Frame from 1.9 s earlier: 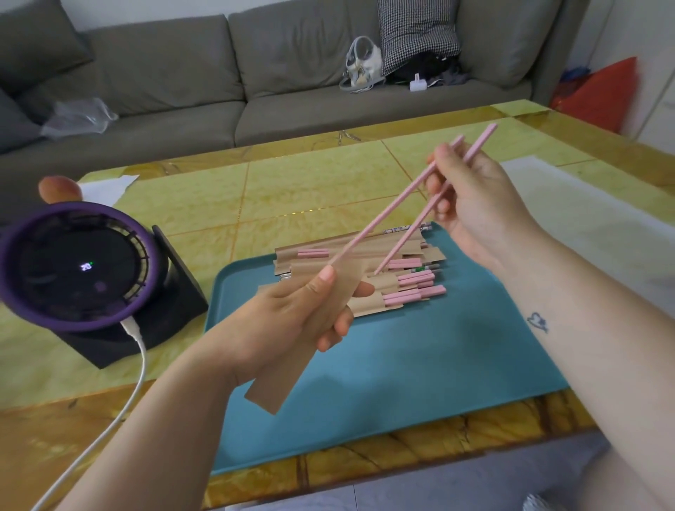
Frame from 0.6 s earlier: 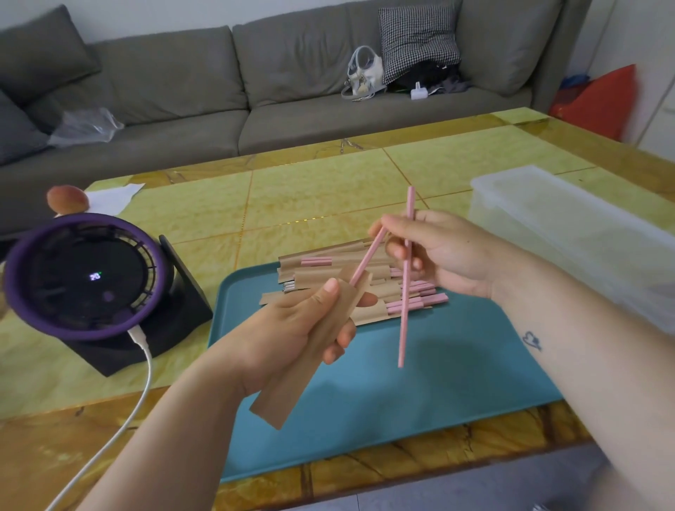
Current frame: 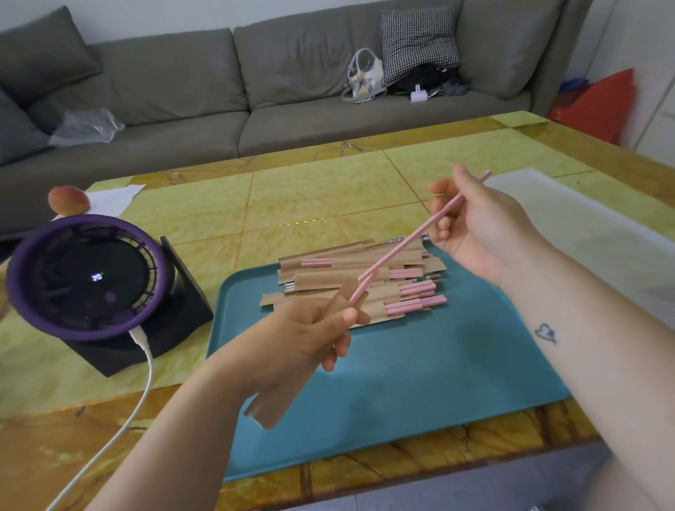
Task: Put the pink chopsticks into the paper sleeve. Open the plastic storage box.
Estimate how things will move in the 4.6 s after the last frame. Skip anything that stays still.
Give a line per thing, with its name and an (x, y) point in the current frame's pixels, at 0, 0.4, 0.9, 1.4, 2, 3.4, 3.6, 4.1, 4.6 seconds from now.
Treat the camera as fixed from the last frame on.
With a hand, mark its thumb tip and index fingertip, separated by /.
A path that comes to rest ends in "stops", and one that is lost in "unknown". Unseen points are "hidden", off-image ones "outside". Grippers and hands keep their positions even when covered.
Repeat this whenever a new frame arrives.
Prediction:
pair of pink chopsticks: (417, 232) (378, 267) (342, 263) (341, 283) (455, 304) stops
brown paper sleeve: (306, 356) (311, 358) (303, 348) (385, 317) (451, 335) stops
clear plastic storage box: (591, 248) (591, 248) (591, 248) (591, 248) outside (616, 249) (612, 252) (591, 232) (597, 211)
left hand: (358, 308)/(372, 323) (366, 308)/(381, 324) (341, 279)/(366, 295) (326, 266)/(315, 246) (511, 226)/(512, 179) (499, 204)/(555, 188) (502, 204)/(550, 185) outside outside
right hand: (453, 165)/(431, 188) (375, 214)/(368, 249) (341, 252)/(329, 222) (499, 239)/(505, 201) (632, 283)/(624, 203) (652, 257)/outside outside/(649, 218) (666, 219)/outside outside

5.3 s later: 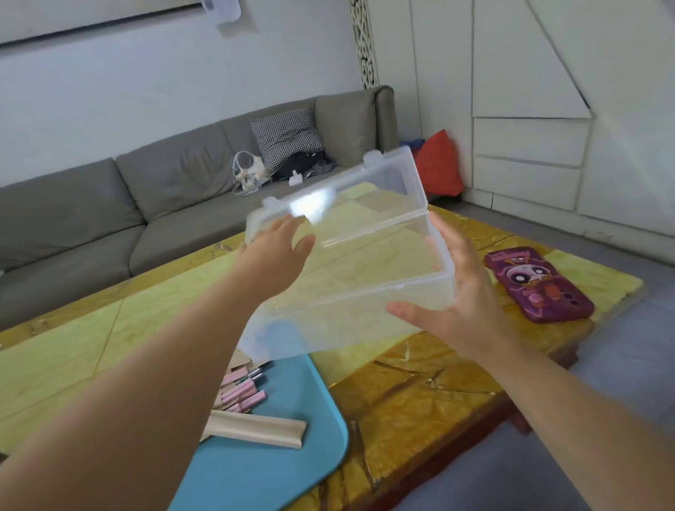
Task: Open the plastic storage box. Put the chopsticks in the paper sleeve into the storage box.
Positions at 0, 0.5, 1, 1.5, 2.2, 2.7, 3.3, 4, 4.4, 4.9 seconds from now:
pair of pink chopsticks: (184, 432) (184, 432) (184, 432) (184, 432) (182, 323) (244, 295) (249, 278) hidden hidden hidden
brown paper sleeve: (255, 429) (255, 429) (255, 429) (255, 429) (248, 354) (279, 349) (282, 330) (253, 362) hidden hidden
clear plastic storage box: (348, 290) (397, 284) (400, 301) (413, 300) stops
bundle of sleeved pink chopsticks: (234, 392) (234, 392) (234, 392) (234, 392) (234, 392) (230, 408) (296, 334) (283, 342) (301, 381) (306, 352)
left hand: (308, 233)/(302, 214) (387, 261)/(377, 249) (382, 292)/(382, 265) (201, 403)/(221, 361) (168, 457)/(185, 411) (186, 438)/(179, 433) (220, 398)/(224, 375) (178, 400)/(178, 406) (248, 383)/(256, 364) (179, 405)/(201, 382)
right hand: (388, 301)/(426, 211) (432, 292)/(470, 220) (446, 293)/(468, 233) (261, 386)/(264, 359) (233, 346)/(233, 359) (251, 336)/(257, 339) (260, 318)/(256, 338) (228, 345)/(224, 331) (227, 357)/(245, 359) (246, 331)/(253, 329)

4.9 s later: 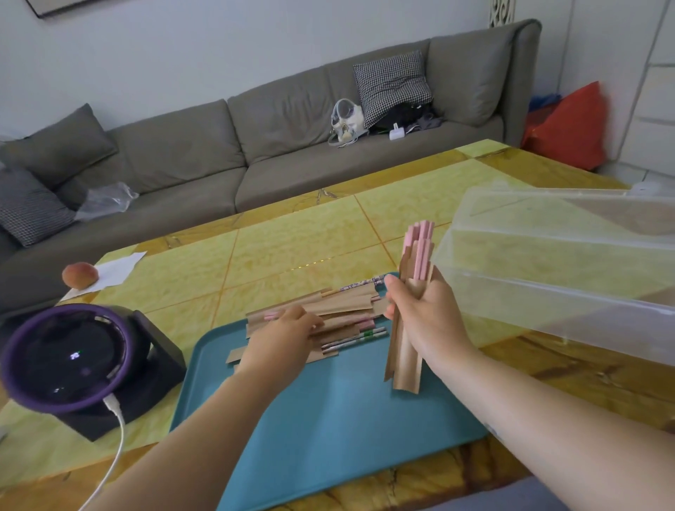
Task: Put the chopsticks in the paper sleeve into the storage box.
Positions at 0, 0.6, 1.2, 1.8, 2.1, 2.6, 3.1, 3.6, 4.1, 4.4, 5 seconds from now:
bundle of sleeved pink chopsticks: (409, 311) (394, 315) (408, 303) (402, 311) (411, 306) (415, 304) (413, 302) (414, 300) (405, 310) (428, 282) (567, 275)
left hand: (303, 332)/(321, 316) (371, 320)/(392, 303) (309, 310)/(325, 299) (343, 294)/(360, 291) (334, 291)/(338, 256) (320, 322)/(318, 313) (321, 294)/(341, 286) (365, 272)/(385, 212) (407, 324)/(405, 279) (432, 303)/(438, 263) (486, 313)/(482, 272)
right hand: (386, 275)/(392, 275) (350, 299)/(375, 279) (374, 288)/(383, 280) (358, 306)/(366, 283) (375, 302)/(383, 277) (374, 297)/(386, 283) (373, 296)/(377, 279) (378, 300)/(382, 273) (385, 339)/(389, 299) (398, 313)/(397, 309) (596, 299)/(581, 284)

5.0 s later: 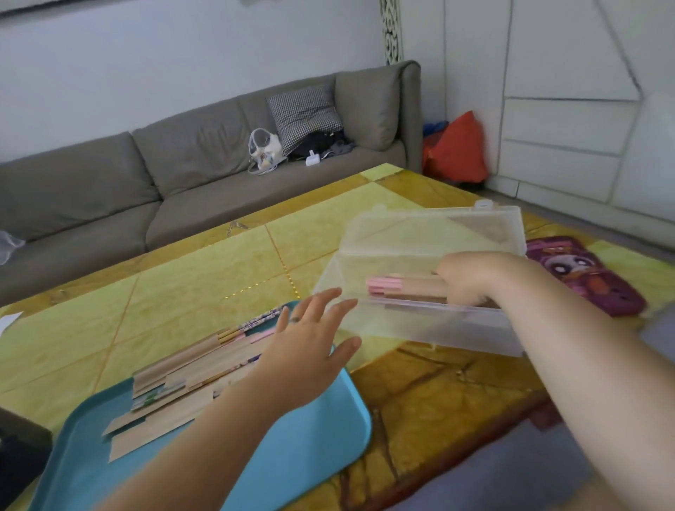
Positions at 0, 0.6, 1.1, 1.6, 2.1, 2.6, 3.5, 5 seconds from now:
bundle of sleeved pink chopsticks: (427, 288) (428, 312) stops
bundle of sleeved patterned chopsticks: (206, 348) (206, 348) (206, 348) (206, 348) (206, 348) (222, 349) (223, 364) (135, 420)
left hand: (358, 334)/(357, 295) (361, 348)/(357, 298) (207, 364)/(214, 342) (204, 366)/(208, 355) (206, 367)/(215, 353) (211, 357)/(217, 346) (222, 367)/(209, 376) (158, 406)/(165, 391)
right hand: (451, 306)/(443, 293) (360, 296)/(359, 276) (265, 354)/(262, 340) (249, 345)/(256, 338) (259, 360)/(264, 358) (275, 345)/(276, 351) (271, 349)/(267, 340) (280, 375)/(270, 377)

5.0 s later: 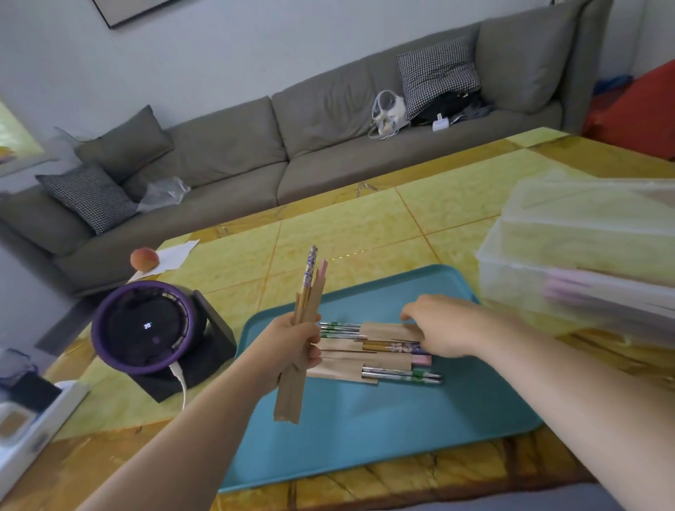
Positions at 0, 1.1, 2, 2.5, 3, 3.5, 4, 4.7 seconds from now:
bundle of sleeved patterned chopsticks: (299, 337) (303, 325) (539, 129) (665, 287) (631, 289) stops
sleeved silver and green chopsticks: (364, 372) (364, 372) (364, 372) (364, 372) (364, 372) (364, 372) (361, 376) (339, 315)
sleeved purple floral and pink chopsticks: (364, 352) (364, 352) (364, 352) (364, 352) (364, 352) (364, 352) (382, 346) (402, 356)
left hand: (320, 330)/(325, 319) (321, 307)/(324, 311) (579, 137)/(587, 125) outside/(655, 238) (504, 237)/(519, 224) (345, 350)/(348, 318) (363, 376)/(357, 355) (338, 310)/(349, 306)
right hand: (427, 331)/(412, 330) (419, 332)/(414, 329) (604, 156)/(563, 137) outside/(674, 294) (570, 254)/(543, 250) (415, 354)/(410, 347) (424, 352)/(422, 336) (428, 247)/(412, 253)

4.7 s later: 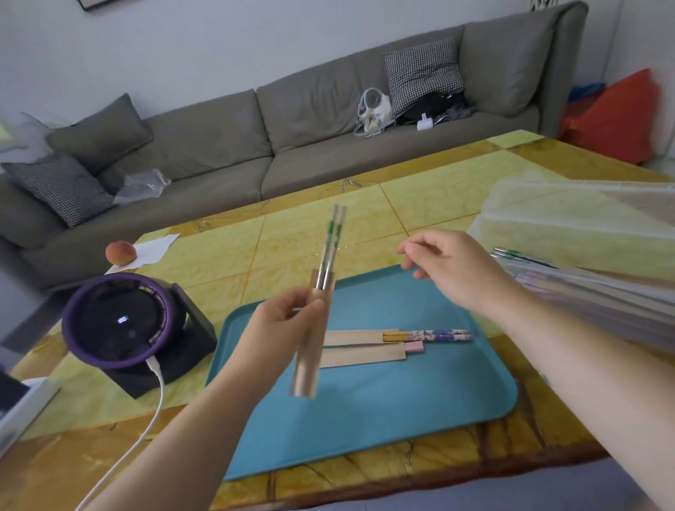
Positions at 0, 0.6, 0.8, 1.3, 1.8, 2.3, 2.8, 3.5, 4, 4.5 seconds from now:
clear plastic storage box: (580, 266) (580, 266) (580, 266) (580, 266) (580, 266) (580, 266) (580, 266) (580, 266) (606, 244) (600, 260)
sleeved silver and green chopsticks: (319, 306) (373, 325) (376, 344) (382, 340) (355, 241) (420, 240) (621, 162) (665, 253) stops
sleeved purple floral and pink chopsticks: (374, 343) (374, 343) (374, 343) (382, 348) (360, 236) (428, 230) (617, 151) outside stops
left hand: (319, 303)/(330, 299) (356, 353)/(353, 303) (352, 364)/(356, 331) (354, 351)/(357, 332) (371, 260)/(382, 266) (426, 286)/(440, 286) (529, 275)/(502, 223) (508, 265)/(507, 246) (522, 237)/(500, 214) (551, 218)/(544, 196)
right hand: (408, 242)/(393, 248) (400, 299)/(401, 301) (410, 345)/(406, 336) (421, 341)/(404, 338) (414, 226)/(412, 204) (386, 279)/(403, 281) (590, 190)/(590, 202) outside outside outside/(664, 221)

